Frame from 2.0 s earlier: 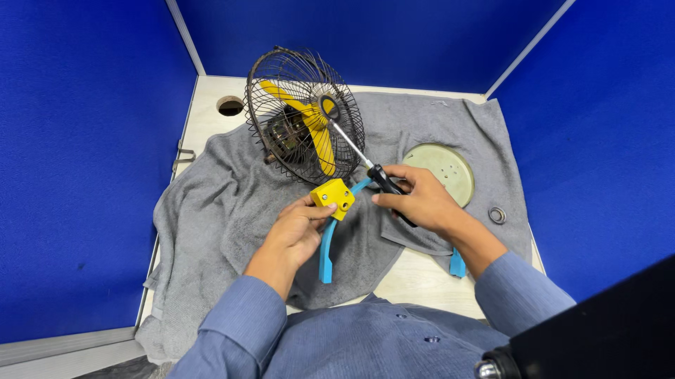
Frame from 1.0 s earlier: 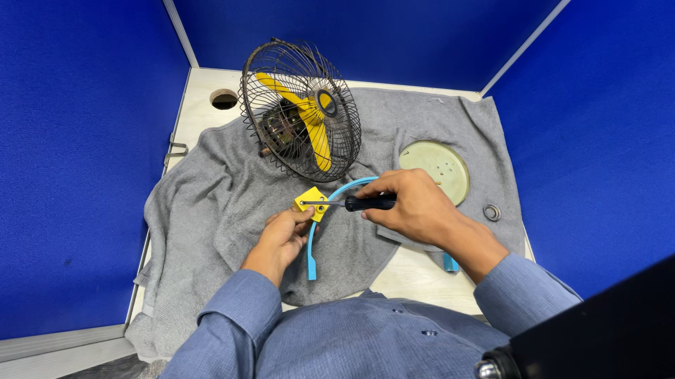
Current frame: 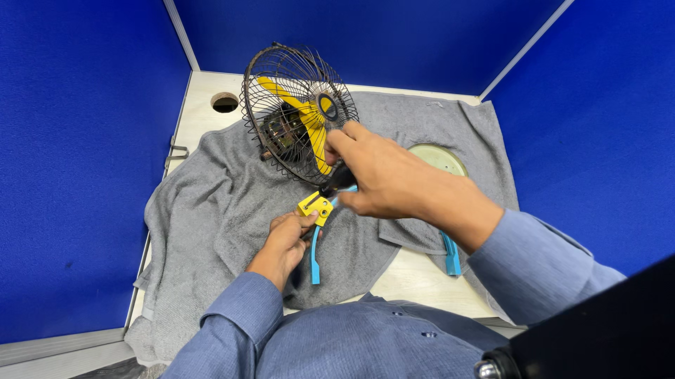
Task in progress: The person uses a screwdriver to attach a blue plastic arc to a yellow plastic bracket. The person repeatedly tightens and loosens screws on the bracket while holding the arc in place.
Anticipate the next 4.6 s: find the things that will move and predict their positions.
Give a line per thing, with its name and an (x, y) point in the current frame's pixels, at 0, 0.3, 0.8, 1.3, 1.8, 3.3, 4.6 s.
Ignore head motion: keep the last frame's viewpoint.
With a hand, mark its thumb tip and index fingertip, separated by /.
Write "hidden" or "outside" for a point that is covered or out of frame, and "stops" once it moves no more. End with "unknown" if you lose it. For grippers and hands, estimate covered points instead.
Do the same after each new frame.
blue plastic arc: (352, 188) (341, 198) (442, 224) (432, 212) (372, 186) (431, 207) (433, 211)
right hand: (331, 192)/(330, 158) (329, 185)/(363, 173) (334, 191)/(360, 173) (333, 195)/(331, 165) (322, 162)/(345, 158) (336, 186)/(338, 165) (339, 182)/(342, 166)

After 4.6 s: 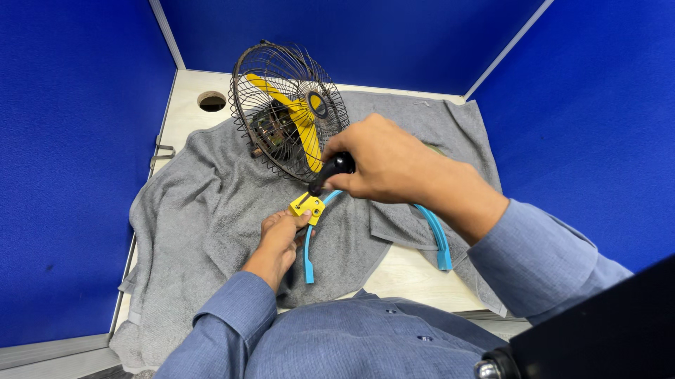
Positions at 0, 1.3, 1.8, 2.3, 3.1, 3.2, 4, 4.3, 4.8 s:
black-handled screwdriver: (325, 177) (326, 181) (316, 196) (317, 195) (329, 188) (329, 192) (318, 184) (322, 189) (320, 192)
blue plastic arc: (423, 210) (435, 221) (310, 248) (332, 201) (314, 253) (314, 253) (346, 195) (313, 252) (343, 196)
right hand: (331, 183)/(333, 166) (337, 193)/(324, 171) (304, 187)/(364, 186) (302, 186)/(362, 186) (322, 201)/(324, 175) (334, 202)/(328, 182) (316, 165)/(331, 160) (325, 195)/(319, 178) (320, 185)/(318, 169)

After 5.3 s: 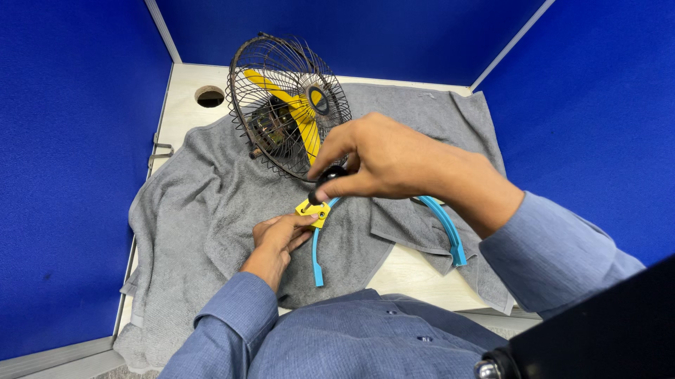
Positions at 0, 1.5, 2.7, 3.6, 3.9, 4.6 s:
black-handled screwdriver: (324, 183) (332, 170) (342, 166) (340, 171) (336, 169) (342, 159)
yellow plastic bracket: (313, 212) (316, 207) (316, 207) (315, 207) (312, 204) (303, 197)
blue plastic arc: (425, 201) (385, 182) (385, 181) (383, 180) (380, 179) (371, 179)
left hand: (311, 220)/(304, 217) (315, 214)/(310, 214) (314, 213)/(312, 211) (313, 214)/(311, 208) (313, 209)/(304, 205) (304, 202)/(297, 196)
right hand: (322, 200)/(313, 170) (333, 150)/(349, 138) (342, 160)/(342, 134) (338, 150)/(367, 150) (351, 170)/(344, 142) (349, 151)/(365, 139)

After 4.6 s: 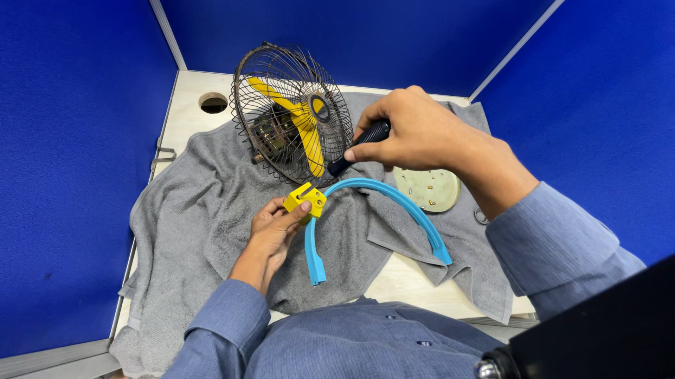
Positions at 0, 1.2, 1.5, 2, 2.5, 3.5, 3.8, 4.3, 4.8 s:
black-handled screwdriver: (343, 163) (296, 193) (299, 190) (311, 186) (300, 195) (306, 180) (296, 197) (307, 176) (311, 171)
yellow plastic bracket: (305, 200) (299, 218) (297, 218) (298, 215) (299, 215) (299, 213) (298, 216) (299, 213) (297, 208)
blue plastic arc: (372, 184) (300, 255) (318, 206) (402, 202) (323, 204) (395, 196) (322, 204) (374, 187) (368, 187)
left hand: (305, 205)/(299, 200) (298, 224)/(289, 220) (298, 224)/(294, 221) (298, 222)/(290, 218) (299, 223)/(292, 219) (301, 219)/(293, 215) (299, 222)/(291, 217) (299, 218)/(291, 219) (293, 211)/(290, 212)
right hand: (349, 155)/(366, 144) (310, 200)/(304, 183) (312, 199)/(310, 181) (314, 194)/(327, 171) (288, 182)/(330, 174) (317, 191)/(311, 170) (279, 185)/(330, 175) (310, 174)/(310, 157) (296, 144)/(349, 147)

